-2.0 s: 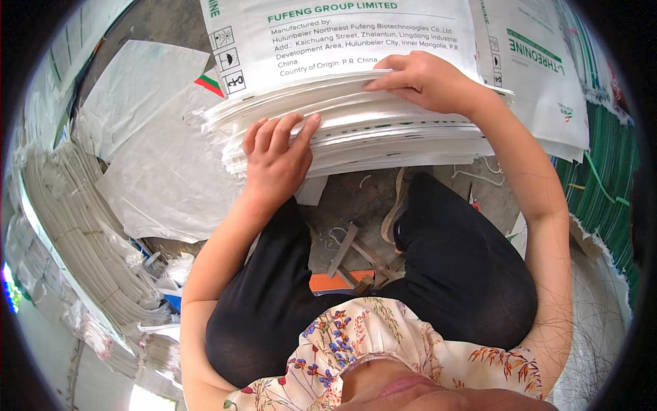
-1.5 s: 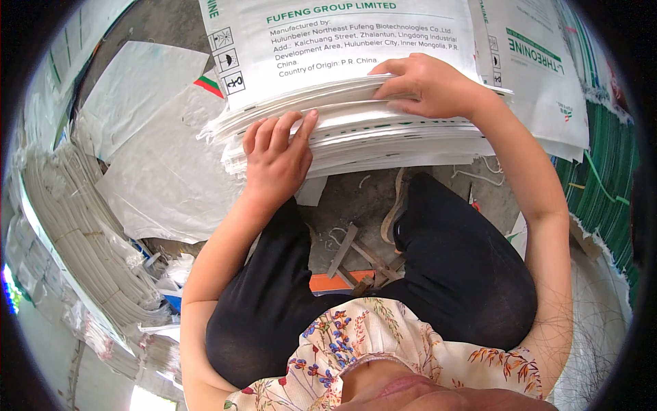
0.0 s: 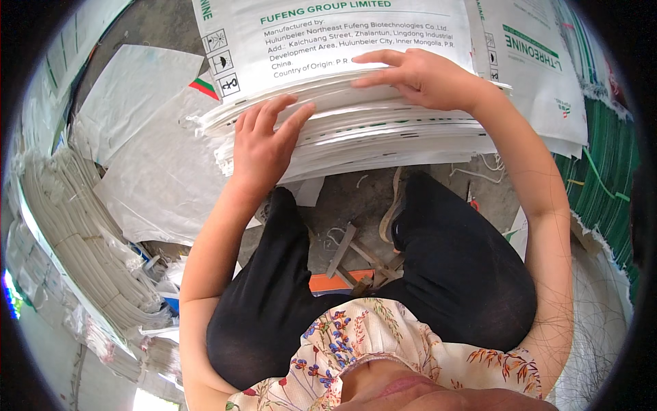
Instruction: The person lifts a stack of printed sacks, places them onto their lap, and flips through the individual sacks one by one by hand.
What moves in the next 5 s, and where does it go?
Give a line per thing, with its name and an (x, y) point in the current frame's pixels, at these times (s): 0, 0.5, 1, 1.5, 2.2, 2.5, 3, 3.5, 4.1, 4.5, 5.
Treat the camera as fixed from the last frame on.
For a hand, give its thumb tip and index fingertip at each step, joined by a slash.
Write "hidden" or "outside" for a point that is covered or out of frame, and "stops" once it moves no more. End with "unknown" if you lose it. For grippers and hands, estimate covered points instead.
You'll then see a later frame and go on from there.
stack of white printed sacks: (347, 74) (349, 71) (336, 42) (325, 39) (321, 64) (334, 67) (334, 68) (334, 71) stops
left hand: (294, 126)/(308, 107) (290, 111)/(293, 101) (333, 149)/(326, 119) (338, 152)/(329, 120) (315, 149)/(313, 124) (301, 159)/(307, 135) (301, 163)/(311, 137) (298, 154)/(306, 126) (302, 153)/(312, 127) (302, 154)/(312, 132) (306, 155)/(310, 135)
right hand: (398, 89)/(366, 90) (403, 89)/(386, 90) (401, 71)/(383, 54) unknown

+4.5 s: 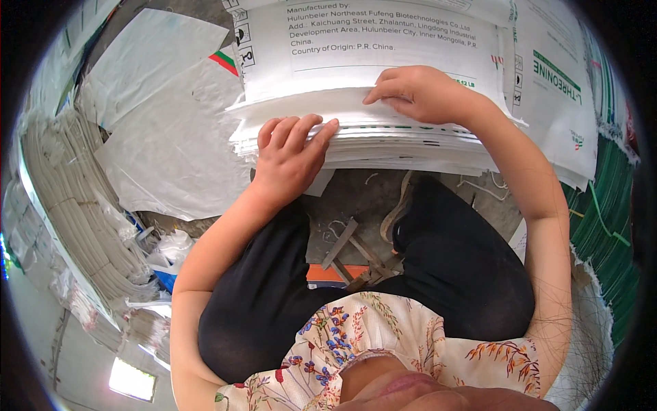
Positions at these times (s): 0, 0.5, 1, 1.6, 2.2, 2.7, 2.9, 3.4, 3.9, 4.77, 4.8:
right hand: (391, 103)/(372, 98) (390, 119)/(369, 96) (392, 82)/(369, 76) (393, 103)/(374, 94) (400, 102)/(379, 93) (403, 109)/(387, 100) (404, 97)/(383, 89) (399, 112)/(388, 104) (408, 109)/(387, 101) (409, 101)/(386, 94) (410, 104)/(387, 97)

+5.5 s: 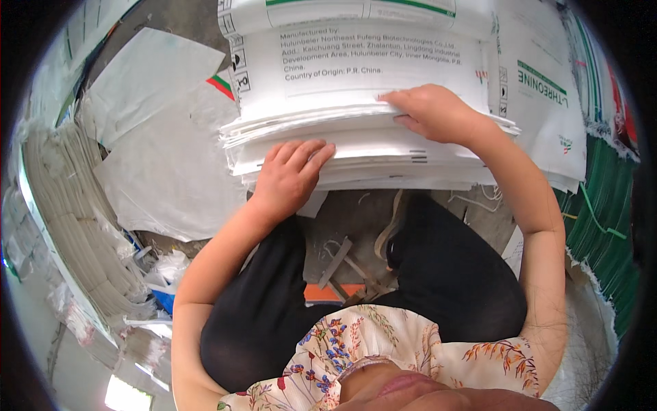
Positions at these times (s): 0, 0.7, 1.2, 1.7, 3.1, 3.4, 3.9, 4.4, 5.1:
stack of white printed sacks: (364, 87) (351, 74) (365, 89) (359, 97) stops
left hand: (312, 168)/(331, 146) (309, 172)/(324, 150) (320, 166)/(331, 147) (306, 160)/(308, 142) (309, 161)/(319, 151) (305, 148)/(312, 136) (312, 154)/(314, 142) (322, 163)/(322, 156) (318, 161)/(321, 151)
right hand: (402, 117)/(376, 98) outside (357, 9)/outside (365, 155)/(356, 138) (380, 124)/(357, 114) (382, 140)/(364, 134) (378, 140)/(363, 130) (386, 119)/(368, 120) (394, 119)/(363, 94)

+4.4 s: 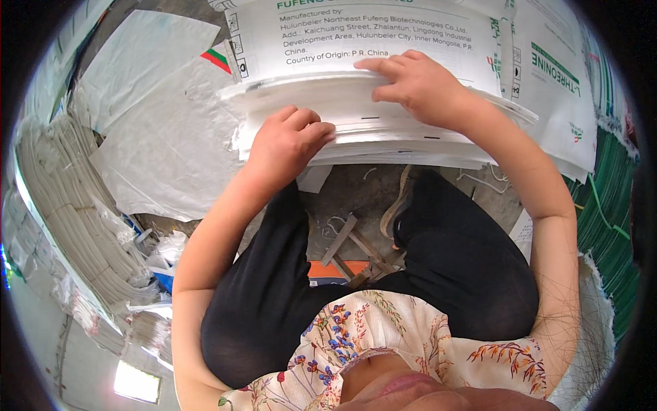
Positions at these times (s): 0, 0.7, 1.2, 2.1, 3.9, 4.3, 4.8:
left hand: (326, 136)/(327, 128) (322, 133)/(325, 123) (318, 130)/(317, 118) (317, 129)/(322, 114) (316, 116)/(322, 105) (328, 144)/(326, 137) (323, 134)/(328, 117)
right hand: (396, 91)/(376, 91) (404, 91)/(371, 64) unknown

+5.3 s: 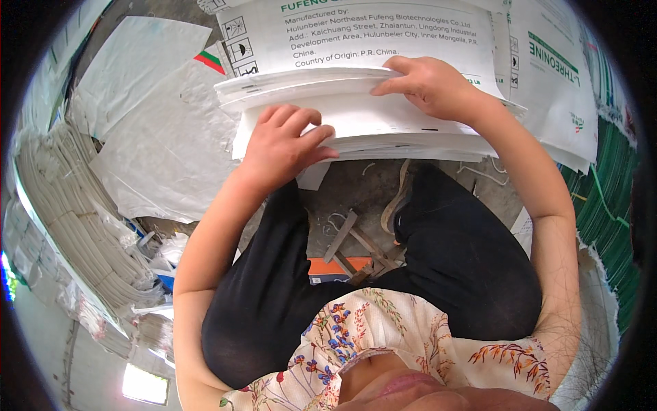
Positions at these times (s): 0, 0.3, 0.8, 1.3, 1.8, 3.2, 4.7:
left hand: (326, 140)/(327, 127) (321, 127)/(321, 116) (322, 136)/(328, 119) (320, 138)/(326, 120) (320, 135)/(323, 119) (324, 129)/(322, 120) (330, 135)/(327, 121)
right hand: (403, 86)/(372, 84) (395, 111)/(380, 97) (392, 68)/(362, 44) outside (358, 12)/outside (399, 94)/(359, 98) (405, 124)/(375, 101)

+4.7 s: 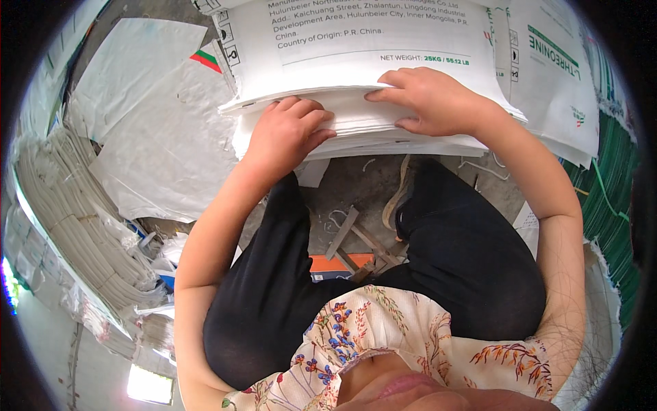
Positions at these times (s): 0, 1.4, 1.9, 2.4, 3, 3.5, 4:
stack of white printed sacks: (361, 66) (361, 65) (364, 65) (373, 65) stops
left hand: (329, 132)/(326, 118) (333, 133)/(336, 116) (348, 109)/(358, 93) (339, 100)/(356, 91) (328, 89)/(367, 81) (329, 87)/(370, 80) (330, 99)/(364, 83)
right hand: (405, 120)/(374, 96) (402, 124)/(388, 96) (406, 104)/(387, 89) (417, 128)/(413, 109) (416, 127)/(410, 117) (420, 117)/(419, 106) (420, 102)/(422, 94)

